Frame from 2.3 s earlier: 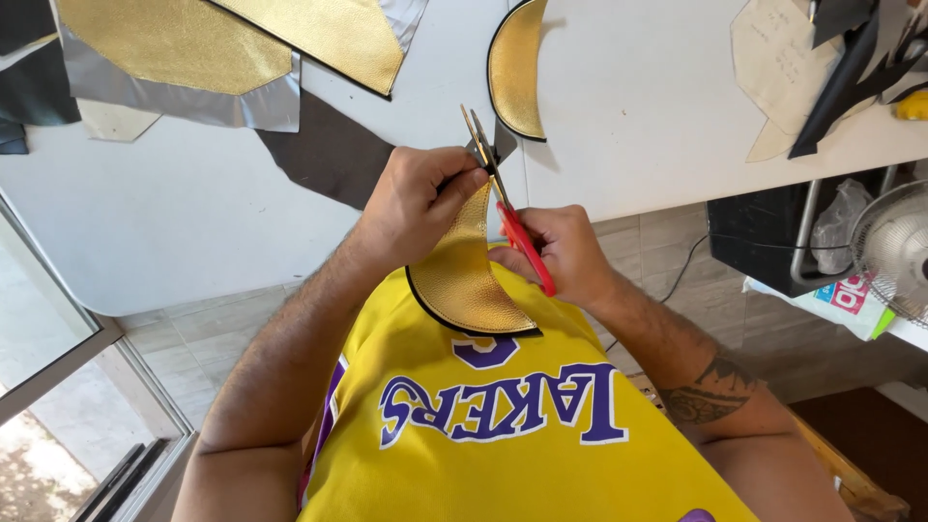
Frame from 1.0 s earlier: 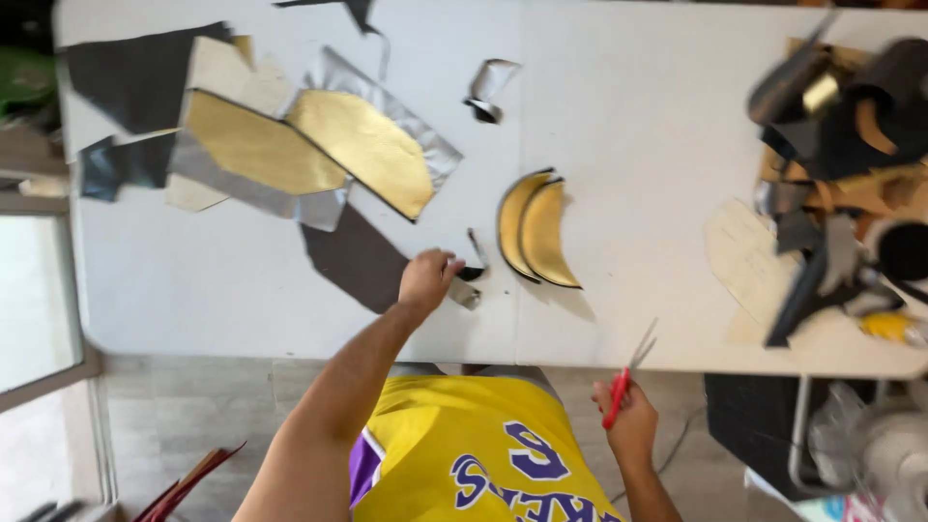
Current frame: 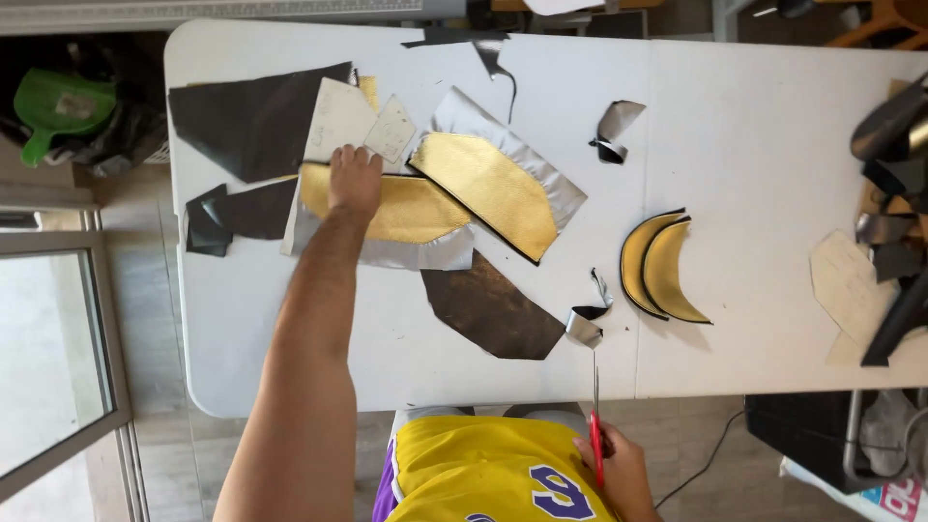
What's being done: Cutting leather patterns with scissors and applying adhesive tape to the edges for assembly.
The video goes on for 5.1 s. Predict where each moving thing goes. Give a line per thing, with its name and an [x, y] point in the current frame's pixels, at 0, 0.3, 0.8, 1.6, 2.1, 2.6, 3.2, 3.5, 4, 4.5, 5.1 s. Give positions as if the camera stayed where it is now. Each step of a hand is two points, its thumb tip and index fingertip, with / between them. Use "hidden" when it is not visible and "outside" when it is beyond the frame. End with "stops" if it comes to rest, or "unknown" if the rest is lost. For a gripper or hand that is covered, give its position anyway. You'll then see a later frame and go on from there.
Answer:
red-handled scissors: [596, 421] [594, 416] [620, 370] [635, 412] [730, 383] [629, 449] [628, 454] [637, 445] [638, 443] [661, 431] [656, 413]
gold leather panel with silver lining: [384, 210] [390, 249] [523, 344] [661, 427] [743, 472] outside outside outside [784, 511] outside [739, 430]
left hand: [361, 184]/[373, 168] [349, 242]/[339, 237] [458, 338]/[433, 318] [589, 353]/[541, 335] [657, 411]/[637, 388] [644, 425]/[617, 399] [643, 416]/[618, 392] [653, 417]/[626, 391] [652, 400]/[624, 370] [687, 433]/[668, 417] [638, 385]/[582, 328]
right hand: [572, 439]/[588, 423] [574, 432]/[587, 411] [616, 406]/[595, 380] [619, 454]/[606, 418] [670, 429]/[670, 376] [615, 491]/[603, 462] [614, 495]/[602, 471] [620, 493]/[608, 463] [621, 488]/[609, 460] [636, 456]/[627, 445] [636, 455]/[626, 437]

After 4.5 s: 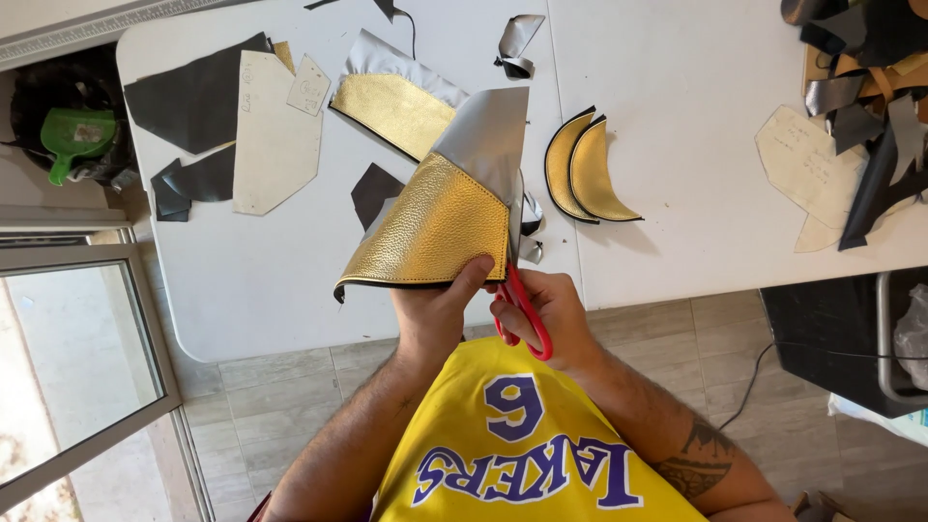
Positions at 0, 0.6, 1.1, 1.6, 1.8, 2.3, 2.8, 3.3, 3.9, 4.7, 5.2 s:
red-handled scissors: [518, 283] [512, 267] [521, 297] [521, 291] [523, 290] [529, 288] [530, 294] [546, 261] [540, 271] [530, 288] [538, 281]
gold leather panel with silver lining: [439, 222] [433, 184] [434, 192] [442, 191] [435, 185] [443, 188] [442, 185] [469, 202] [468, 222] [421, 176] [439, 180]
left hand: [494, 255]/[479, 245] [468, 230]/[416, 188] [447, 215]/[368, 159] [456, 237]/[385, 181] [455, 238]/[384, 182] [462, 242]/[389, 183] [457, 245]/[387, 184] [483, 261]/[425, 194] [433, 238]/[430, 202] [433, 256]/[388, 195] [444, 266]/[411, 206]
right hand: [491, 306]/[491, 302] [494, 307]/[489, 295] [506, 330]/[500, 320] [507, 329]/[504, 320] [507, 330]/[502, 318] [512, 324]/[509, 315] [519, 334]/[516, 325] [526, 300]/[530, 302] [522, 303]/[524, 303] [523, 330]/[520, 323] [524, 319]/[524, 317]

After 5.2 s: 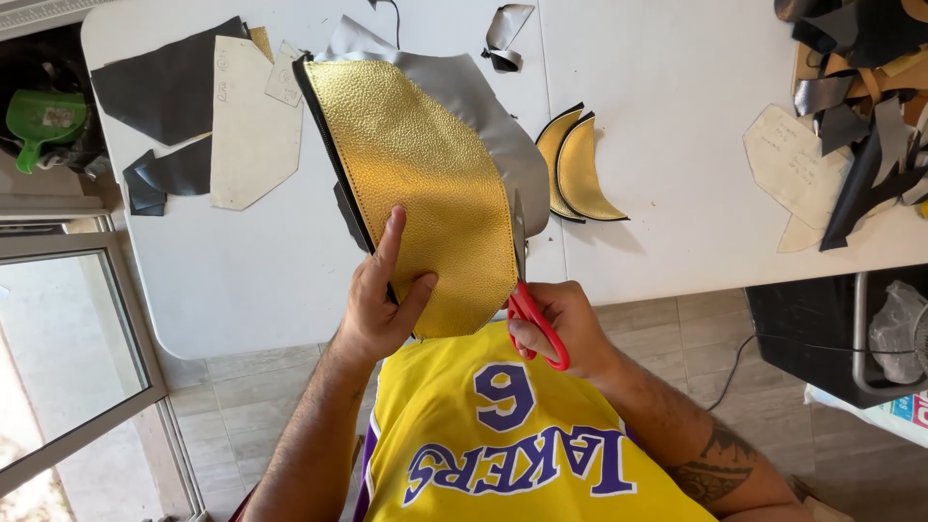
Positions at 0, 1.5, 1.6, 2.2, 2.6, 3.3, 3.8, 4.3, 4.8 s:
red-handled scissors: [522, 290] [529, 297] [528, 295] [537, 285] [540, 289] [540, 298] [552, 295] [558, 288] [555, 284]
gold leather panel with silver lining: [420, 188] [437, 211] [437, 210] [452, 222] [460, 236] [458, 254] [475, 270] [483, 268] [492, 276]
left hand: [427, 275]/[392, 216] [432, 284]/[389, 223] [430, 286]/[388, 226] [437, 298]/[405, 239] [433, 308]/[409, 248] [422, 323]/[419, 258] [426, 336]/[438, 284] [438, 335]/[457, 291] [467, 286]/[476, 262]
right hand: [507, 329]/[507, 326] [515, 338]/[518, 336] [514, 336]/[514, 334] [512, 325]/[520, 325] [521, 331]/[529, 328] [529, 335]/[536, 333] [534, 330]/[543, 334] [536, 320]/[547, 328] [529, 318]/[540, 327]

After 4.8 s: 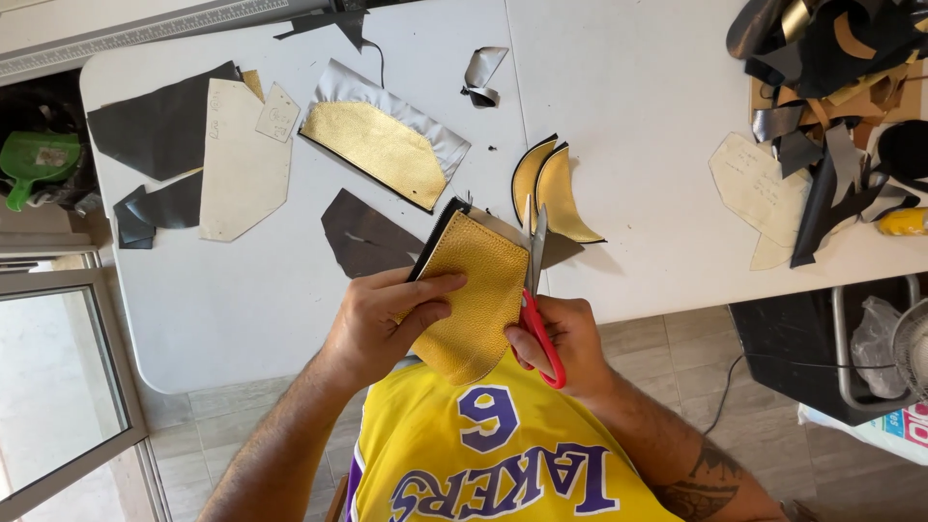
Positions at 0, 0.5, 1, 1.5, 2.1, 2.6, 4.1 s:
red-handled scissors: [531, 302] [530, 322] [531, 336] [524, 330] [526, 336] [494, 328] [546, 294]
gold leather panel with silver lining: [468, 294] [441, 327] [438, 342] [444, 349] [447, 351] [472, 366] [505, 335]
left hand: [444, 305]/[453, 282] [426, 325]/[447, 305] [415, 340]/[440, 319] [422, 345]/[449, 323] [448, 350]/[460, 316] [475, 309]/[459, 326] [514, 296]/[497, 298]
right hand: [506, 335]/[518, 345] [519, 360]/[523, 351] [531, 382]/[524, 361] [521, 373]/[515, 347] [504, 360]/[500, 347] [478, 357]/[477, 341] [520, 330]/[527, 290]

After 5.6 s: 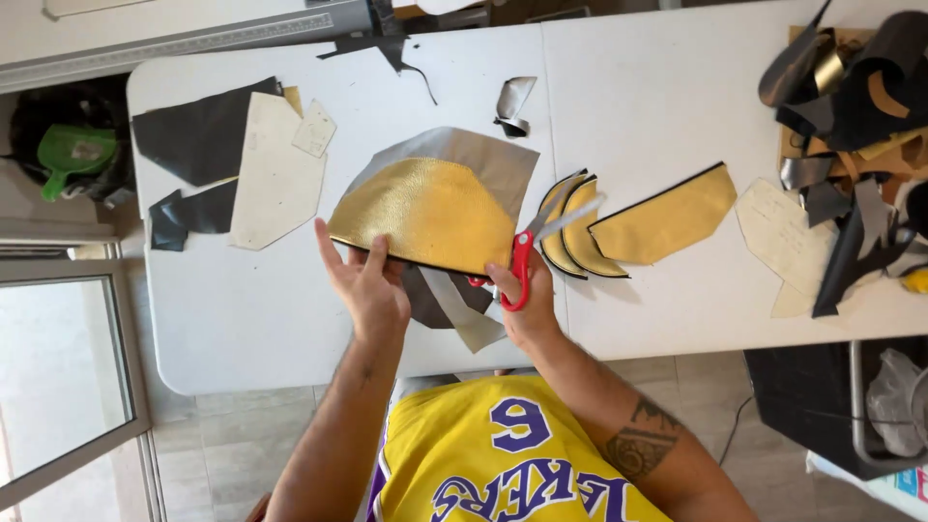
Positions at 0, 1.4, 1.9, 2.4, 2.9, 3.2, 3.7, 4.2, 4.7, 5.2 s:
red-handled scissors: [523, 246] [501, 359] [493, 336] [493, 345] [497, 346] [503, 332] [511, 339] [514, 369] stops
gold leather panel with silver lining: [428, 215] [305, 228] [327, 248] [328, 254] [337, 256] [354, 264] [375, 259] [334, 237] [351, 238] [351, 239]
left hand: [375, 238]/[317, 232] [398, 284]/[383, 260] [410, 307]/[400, 283] [414, 315]/[402, 292] [425, 328]/[413, 306] [444, 338]/[426, 320] [443, 352]/[429, 312] [376, 298]/[338, 261] [391, 316]/[369, 280] [398, 317]/[384, 290]
right hand: [488, 264]/[497, 241] [493, 396]/[486, 377] [486, 381]/[479, 354] [488, 384]/[482, 364] [492, 393]/[483, 371] [497, 375]/[491, 359] [499, 374]/[498, 368] [511, 408]/[505, 390] stops

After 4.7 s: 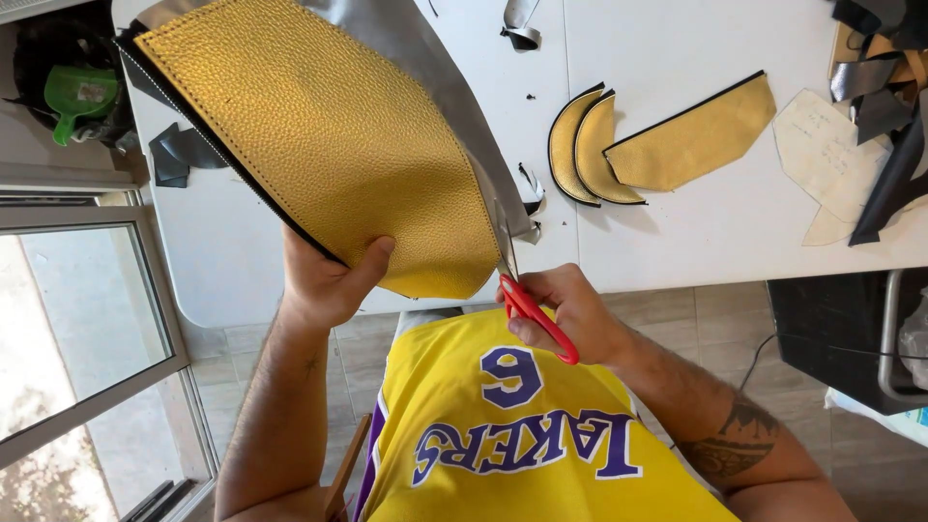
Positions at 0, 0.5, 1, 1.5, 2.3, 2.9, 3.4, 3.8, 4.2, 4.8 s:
red-handled scissors: [513, 286] [511, 284] [523, 277] [530, 263] [554, 241] [547, 253] [542, 266] [546, 268] [554, 263] [559, 263]
gold leather panel with silver lining: [331, 145] [330, 144] [378, 164] [411, 178] [457, 186] [461, 199] [456, 217] [464, 240] [473, 257] [469, 281]
left hand: [376, 227]/[350, 188] [383, 228]/[365, 197] [409, 248]/[390, 216] [422, 262]/[401, 227] [437, 266]/[429, 224] [440, 238]/[422, 218] [435, 251]/[420, 234] [438, 269]/[429, 248] [437, 288]/[442, 228] [440, 308]/[455, 223]
right hand: [507, 326]/[502, 308] [505, 322]/[505, 310] [514, 309]/[512, 301] [519, 296]/[530, 296] [525, 274]/[538, 279] [535, 296]/[534, 283] [527, 305]/[530, 299] [533, 304]/[535, 299] [534, 301]/[539, 296] [543, 310]/[550, 303]

